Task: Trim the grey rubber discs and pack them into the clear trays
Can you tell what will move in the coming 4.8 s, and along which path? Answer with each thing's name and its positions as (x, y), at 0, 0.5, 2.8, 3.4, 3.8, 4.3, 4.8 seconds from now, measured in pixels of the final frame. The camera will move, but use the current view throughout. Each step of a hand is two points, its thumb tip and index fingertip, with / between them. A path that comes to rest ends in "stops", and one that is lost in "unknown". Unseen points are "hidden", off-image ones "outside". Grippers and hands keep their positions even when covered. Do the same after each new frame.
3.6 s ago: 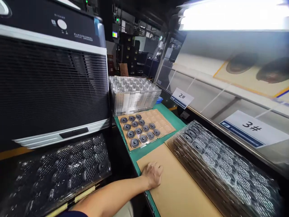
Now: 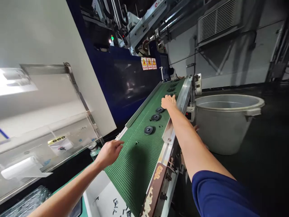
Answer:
grey rubber disc: (160, 110) (160, 110) hidden hidden outside hidden hidden
grey rubber disc: (162, 102) (160, 103) hidden outside outside stops
left hand: (122, 144)/(125, 143) (154, 120)/(150, 119) unknown

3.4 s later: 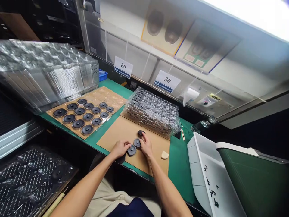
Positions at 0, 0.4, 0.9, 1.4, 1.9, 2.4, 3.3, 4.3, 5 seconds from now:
grey rubber disc: (121, 159) (121, 160) (122, 158) (136, 168) (128, 174) (128, 173) (127, 177) (127, 179) (125, 175)
grey rubber disc: (137, 143) (145, 148) (140, 141) stops
cream wedge-shaped pad: (165, 155) (165, 155) (165, 155) (165, 155) (166, 152) (147, 164) (138, 178) (139, 179) (136, 175)
left hand: (132, 145)/(130, 145) (132, 145)/(130, 146) (128, 142)/(127, 144) (138, 169)/(139, 160) (132, 180)/(133, 161) (134, 180)/(131, 160) (130, 174)/(131, 161) (129, 169)/(134, 166) (126, 167)/(133, 164)
right hand: (139, 136)/(140, 133) (147, 144)/(149, 141) (142, 148)/(142, 146) (142, 166)/(139, 176) (165, 154)/(164, 150) (153, 165)/(150, 164) (145, 181)/(141, 182) (146, 181)/(143, 184) (142, 179)/(138, 180)

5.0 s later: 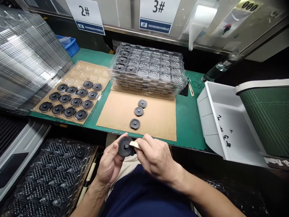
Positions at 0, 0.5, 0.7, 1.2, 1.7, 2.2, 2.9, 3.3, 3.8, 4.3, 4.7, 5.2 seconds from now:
grey rubber disc: (126, 146) (126, 156) (124, 152) (118, 143) (121, 156) (117, 158) (109, 147) (108, 147) (111, 148) (112, 149) (114, 156) (113, 148)
cream wedge-shaped pad: (135, 145) (121, 153) (117, 150) (122, 145) (108, 157) (100, 160) (97, 156) (99, 154) (108, 150) (106, 148) (99, 150) (100, 144)
left hand: (120, 142)/(129, 137) (124, 143)/(132, 149) (121, 140)/(131, 142) (110, 139)/(117, 132) (117, 144)/(125, 143) (112, 146)/(122, 142) (101, 152)/(105, 135) (101, 153)/(103, 137) (102, 146)/(111, 137) (103, 144)/(112, 136) (107, 143)/(119, 140) (106, 144)/(114, 136)
right hand: (137, 150)/(135, 151) (129, 154)/(127, 151) (128, 150)/(128, 147) (131, 145)/(132, 148) (124, 153)/(123, 152) (119, 154)/(120, 153) (116, 152)/(122, 154) (118, 152)/(124, 154) (120, 153)/(125, 154) (122, 149)/(128, 151) (120, 147)/(120, 147) (118, 148)/(122, 149)

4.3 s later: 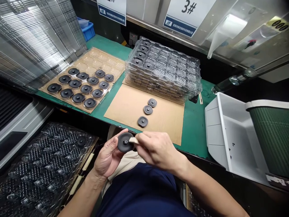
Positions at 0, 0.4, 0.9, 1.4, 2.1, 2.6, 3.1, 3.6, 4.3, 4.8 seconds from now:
grey rubber disc: (126, 142) (127, 150) (127, 142) (122, 136) (127, 141) (131, 150) (141, 153) (141, 142) (141, 144) (137, 141)
cream wedge-shaped pad: (134, 140) (127, 142) (130, 136) (132, 136) (146, 114) (165, 117) (166, 117) (166, 117) (166, 117) (151, 136)
left hand: (119, 136)/(125, 130) (122, 136)/(132, 135) (121, 137)/(127, 130) (122, 145)/(114, 127) (121, 139)/(127, 128) (135, 138)/(137, 135) (145, 140)/(144, 138) (129, 135)/(137, 131) (140, 143)/(136, 133) (142, 145)/(132, 130)
right hand: (138, 144)/(142, 148) (135, 142)/(134, 142) (134, 142)/(136, 144) (134, 140)/(140, 146) (148, 120)/(147, 122) (166, 119)/(166, 124) (166, 119)/(167, 123) (166, 119)/(167, 123) (166, 119)/(167, 124) (154, 136)/(151, 135)

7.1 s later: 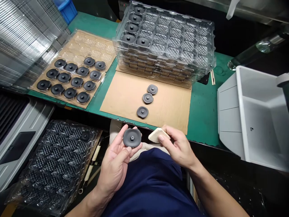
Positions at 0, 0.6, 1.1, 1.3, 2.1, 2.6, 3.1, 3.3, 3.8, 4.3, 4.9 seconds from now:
grey rubber disc: (132, 138) (145, 148) (149, 154) (147, 151) (141, 154) (143, 154) (138, 150) (138, 151) (135, 152) (119, 154) (136, 153)
grey rubber disc: (148, 98) (148, 98) (148, 98) (148, 98) (148, 98) (148, 98) (148, 98) (148, 98) (148, 98) (143, 112) (149, 150)
cream wedge-shaped pad: (158, 136) (152, 152) (153, 138) (150, 142) (149, 158) (158, 138) (165, 124) (174, 119) stops
left hand: (132, 143)/(126, 126) (136, 150)/(136, 134) (131, 161)/(144, 156) (133, 158)/(139, 147) (142, 170)/(139, 142) (146, 165)/(137, 142) (139, 163)/(132, 139) (140, 163)/(132, 139) (137, 160)/(131, 138) (125, 159)/(119, 138) (136, 164)/(130, 139)
right hand: (158, 136)/(159, 141) (147, 152)/(149, 158) (155, 150)/(147, 145) (151, 152)/(150, 156) (148, 146)/(144, 160) (144, 148)/(141, 154) (168, 127)/(162, 126) (174, 121)/(176, 113) (156, 104)/(157, 106) (144, 106)/(146, 110) (153, 136)/(152, 142)

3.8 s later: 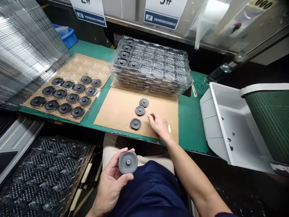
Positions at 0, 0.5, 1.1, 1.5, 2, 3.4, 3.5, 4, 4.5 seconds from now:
grey rubber disc: (128, 163) (113, 165) (129, 163) (130, 163) (128, 161) (81, 164) (75, 163) (62, 155) (62, 152)
grey rubber disc: (140, 111) (136, 124) (143, 161) (143, 162) (148, 141) (149, 116) (149, 116) (148, 116) (145, 114)
left hand: (131, 172)/(125, 150) (119, 172)/(114, 151) (130, 176)/(124, 151) (130, 177)/(123, 151) (128, 174)/(123, 151) (84, 160)/(84, 158) (79, 159)/(78, 158) (63, 153)/(59, 153) (98, 154)/(98, 150)
right hand: (149, 116)/(150, 117) (138, 118)/(140, 122) (145, 146)/(145, 152) (146, 147)/(145, 152) (152, 130)/(151, 134) (150, 117)/(150, 112) (150, 117)/(150, 112) (149, 116)/(150, 113) (146, 118)/(145, 115)

